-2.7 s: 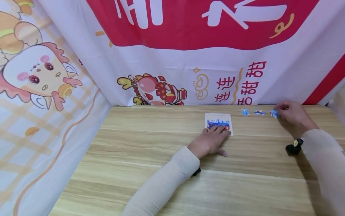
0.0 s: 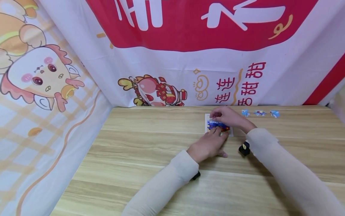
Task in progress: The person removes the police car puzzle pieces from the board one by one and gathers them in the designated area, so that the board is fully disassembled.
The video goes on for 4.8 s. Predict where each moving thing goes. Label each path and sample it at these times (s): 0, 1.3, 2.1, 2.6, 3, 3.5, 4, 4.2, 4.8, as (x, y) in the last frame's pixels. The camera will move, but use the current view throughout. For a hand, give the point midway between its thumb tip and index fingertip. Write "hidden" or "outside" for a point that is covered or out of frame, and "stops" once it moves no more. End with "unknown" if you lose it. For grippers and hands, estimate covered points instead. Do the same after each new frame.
blue and white puzzle piece: (211, 124) (211, 124) (210, 123) (210, 124) (212, 122) (222, 117) (238, 120) (243, 121) (248, 122)
right hand: (209, 118) (207, 120) (207, 120) (207, 120) (208, 117) (218, 114) (233, 116) (238, 117) (243, 119)

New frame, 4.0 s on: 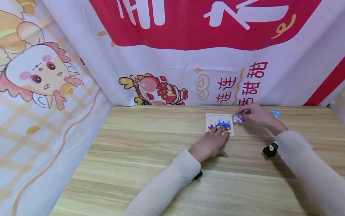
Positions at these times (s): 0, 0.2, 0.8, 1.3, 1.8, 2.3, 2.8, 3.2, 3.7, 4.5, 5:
blue and white puzzle piece: (239, 119) (244, 121) (249, 122) (250, 122) (250, 122) (249, 122) (250, 122) (250, 122) (249, 124) hidden hidden
right hand: (234, 115) (239, 116) (244, 118) (245, 118) (246, 119) (245, 120) (244, 119) (244, 118) (233, 117) (217, 118) (216, 118)

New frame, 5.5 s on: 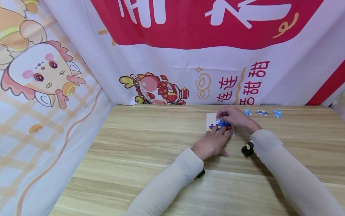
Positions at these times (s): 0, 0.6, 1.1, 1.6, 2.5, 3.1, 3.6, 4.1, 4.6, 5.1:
blue puzzle piece with white patch: (220, 122) (220, 122) (219, 122) (219, 122) (220, 121) (221, 121) (227, 118) (244, 118) (255, 119) (265, 122)
right hand: (216, 118) (216, 118) (216, 118) (216, 118) (217, 118) (216, 117) (224, 114) (239, 113) (252, 114) (262, 116)

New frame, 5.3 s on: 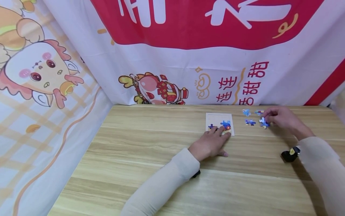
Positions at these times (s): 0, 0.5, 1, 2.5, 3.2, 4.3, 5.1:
right hand: (261, 117) (261, 117) (261, 118) (229, 118) (222, 120) stops

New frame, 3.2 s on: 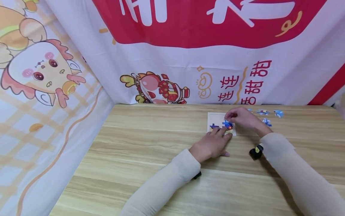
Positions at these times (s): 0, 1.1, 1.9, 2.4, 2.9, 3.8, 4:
bright blue puzzle piece: (227, 123) (228, 123) (227, 123) (227, 122) (229, 121) (252, 120) (261, 119)
right hand: (223, 119) (223, 120) (223, 120) (224, 119) (226, 118) (250, 116) (260, 116)

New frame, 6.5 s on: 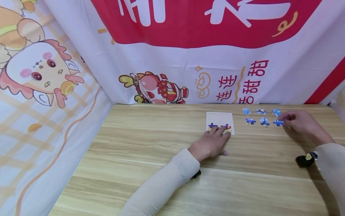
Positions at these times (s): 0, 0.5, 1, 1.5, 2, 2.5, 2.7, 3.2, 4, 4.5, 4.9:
right hand: (279, 122) (278, 119) (256, 115) (224, 118) (213, 121) (210, 122) stops

